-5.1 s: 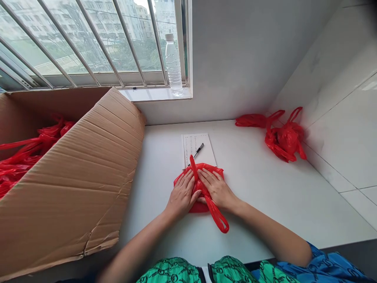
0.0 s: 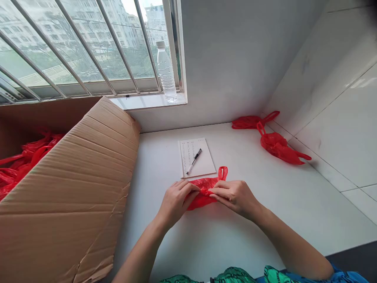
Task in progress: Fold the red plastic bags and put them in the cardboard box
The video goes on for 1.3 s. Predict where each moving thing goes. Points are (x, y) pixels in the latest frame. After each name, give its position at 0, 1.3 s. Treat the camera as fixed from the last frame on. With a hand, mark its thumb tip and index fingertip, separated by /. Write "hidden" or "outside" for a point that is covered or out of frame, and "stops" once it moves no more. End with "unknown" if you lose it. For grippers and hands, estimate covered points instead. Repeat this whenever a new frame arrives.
left hand: (197, 191)/(199, 193) (193, 191)/(198, 185)
right hand: (214, 194)/(209, 194) (217, 190)/(219, 192)

